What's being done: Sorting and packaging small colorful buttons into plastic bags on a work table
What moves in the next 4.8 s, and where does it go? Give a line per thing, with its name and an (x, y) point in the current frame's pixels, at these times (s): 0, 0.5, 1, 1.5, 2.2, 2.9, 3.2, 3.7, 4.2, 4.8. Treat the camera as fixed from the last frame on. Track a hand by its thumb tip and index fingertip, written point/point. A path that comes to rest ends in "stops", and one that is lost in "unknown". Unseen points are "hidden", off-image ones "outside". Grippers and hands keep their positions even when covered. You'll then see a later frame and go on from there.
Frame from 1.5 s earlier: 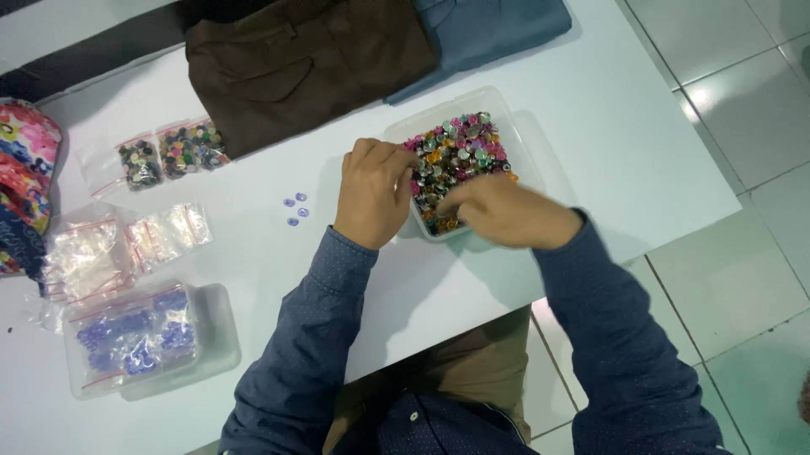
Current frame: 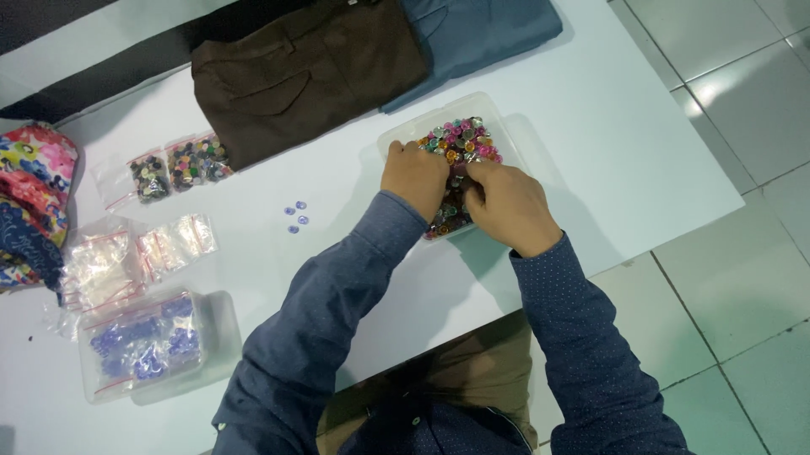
small purple button: hidden hidden hidden hidden hidden hidden hidden hidden (414, 166) (303, 228)
small purple button: hidden hidden hidden hidden hidden hidden hidden hidden (438, 151) (314, 221)
left hand: (431, 181)/(431, 180) (429, 157)/(431, 156) (443, 166)/(446, 160) (419, 198)/(424, 187) (421, 196)/(425, 191) (421, 193)/(426, 187) (439, 163)/(443, 159) (435, 169)/(439, 152) (420, 170)/(416, 161) (298, 240)/(290, 238)
right hand: (471, 190)/(468, 189) (443, 229)/(440, 230) (454, 212)/(454, 209) (510, 189)/(486, 175) (463, 197)/(455, 185) (468, 177)/(461, 175) (484, 168)/(472, 161) (461, 167)/(452, 148) (442, 166)/(434, 152) (301, 238)/(290, 229)

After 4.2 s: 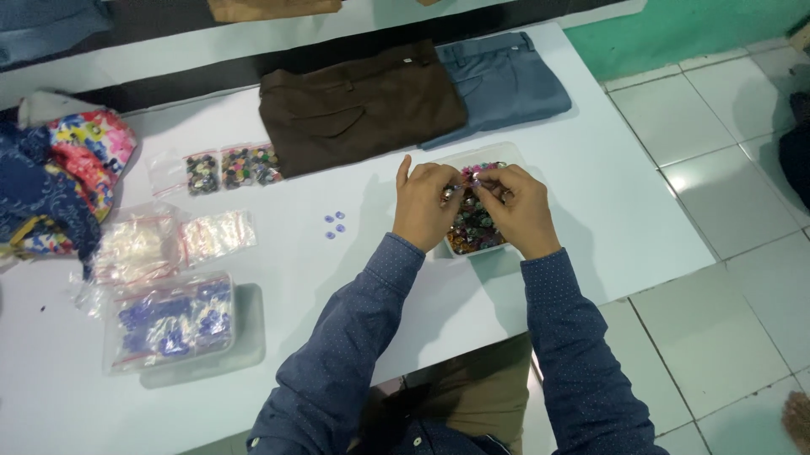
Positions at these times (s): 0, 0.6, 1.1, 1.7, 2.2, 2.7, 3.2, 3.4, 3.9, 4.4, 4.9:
small purple button: (449, 192) (346, 232) (330, 245) (335, 241) stops
small purple button: (475, 181) (363, 224) (349, 236) stops
left hand: (459, 193)/(458, 185) (345, 240)/(342, 235) (326, 253)/(323, 248) (328, 249)/(325, 242) (319, 244)/(321, 238) (329, 248)/(331, 240) (458, 219)/(464, 216) (483, 216)/(495, 215) (458, 196)/(465, 200) (441, 188)/(458, 182) (439, 194)/(455, 189)
right hand: (482, 189)/(478, 177) (358, 233)/(351, 223) (341, 244)/(341, 235) (342, 243)/(339, 234) (349, 243)/(346, 234) (360, 253)/(355, 239) (552, 218)/(549, 203) (537, 215)/(526, 203) (528, 209)/(522, 197) (465, 238)/(460, 219) (493, 195)/(483, 191)

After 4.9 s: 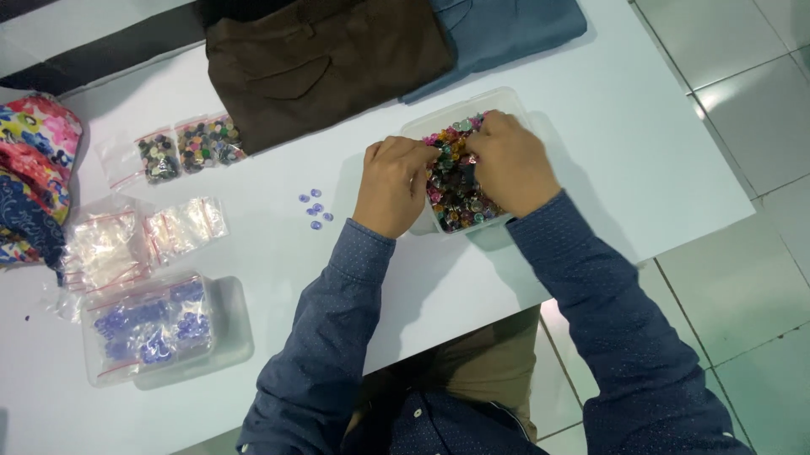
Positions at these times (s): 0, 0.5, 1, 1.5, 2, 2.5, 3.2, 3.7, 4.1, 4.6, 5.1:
left hand: (419, 164)/(438, 157) (429, 165)/(440, 169) (438, 166)/(444, 168) (445, 175)/(451, 182) (445, 176)/(450, 179) (442, 157)/(454, 149) (426, 145)/(434, 139) (447, 140)/(455, 135) (445, 133)/(451, 134) (452, 183)/(458, 178) (449, 166)/(457, 156)
right hand: (486, 157)/(474, 152) (504, 162)/(491, 148) (509, 175)/(488, 163) (510, 176)/(491, 156) (511, 175)/(489, 156) (506, 173)/(493, 156) (474, 208)/(454, 200) (506, 161)/(490, 135) (490, 158)/(482, 125) (536, 199)/(486, 183) (507, 172)/(497, 161)

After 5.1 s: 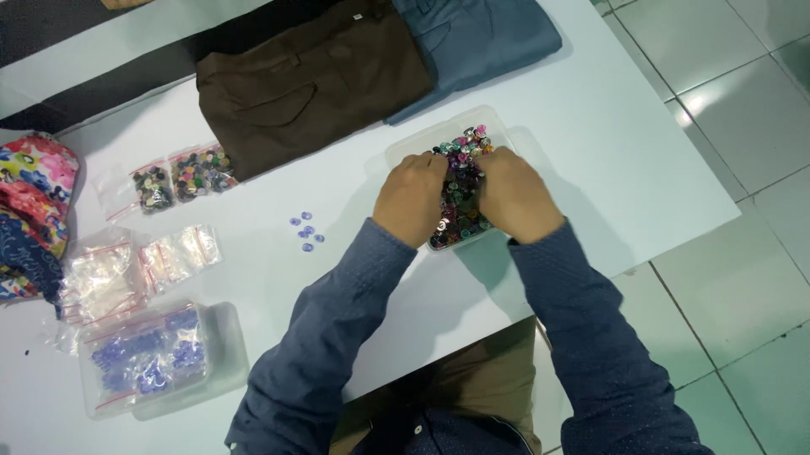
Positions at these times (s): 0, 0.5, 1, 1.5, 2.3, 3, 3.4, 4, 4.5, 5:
small purple button: hidden hidden hidden hidden hidden (415, 196) (304, 271) (303, 264) stops
small purple button: hidden hidden hidden hidden hidden (425, 190) (326, 257) (313, 259) stops
left hand: (431, 185)/(439, 174) (433, 193)/(442, 177) (430, 204)/(436, 201) (430, 191)/(439, 174) (452, 179)/(463, 154) (412, 206)/(418, 188) (302, 280)/(298, 267) (301, 275)/(297, 263) (288, 267)/(291, 255) (281, 259)/(277, 241)
right hand: (488, 188)/(479, 177) (476, 195)/(468, 192) (479, 193)/(462, 170) (509, 150)/(497, 142) (493, 180)/(482, 165) (427, 199)/(420, 184) (323, 266)/(312, 259) (309, 271)/(305, 258) (304, 249)/(297, 246) (293, 244)/(287, 237)

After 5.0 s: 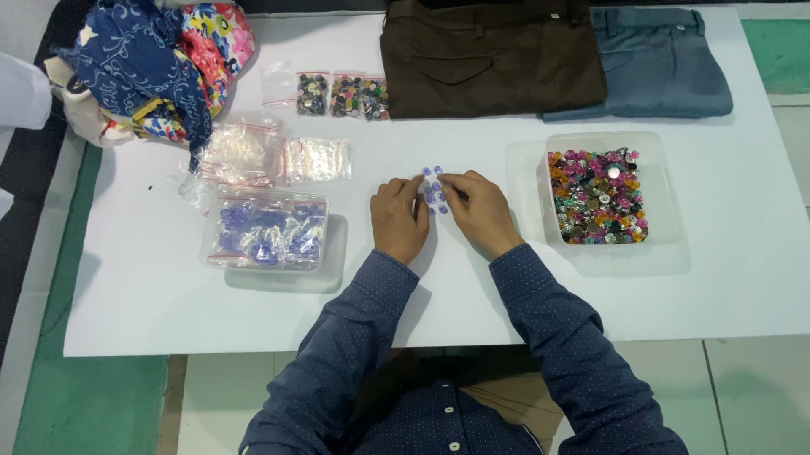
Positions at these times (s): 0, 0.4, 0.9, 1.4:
left hand: (420, 198)/(422, 181) (419, 196)/(416, 170) (377, 181)/(324, 149) (352, 189)/(318, 168)
right hand: (446, 187)/(439, 180) (439, 179)/(436, 161) (343, 155)/(343, 141) (323, 159)/(325, 151)

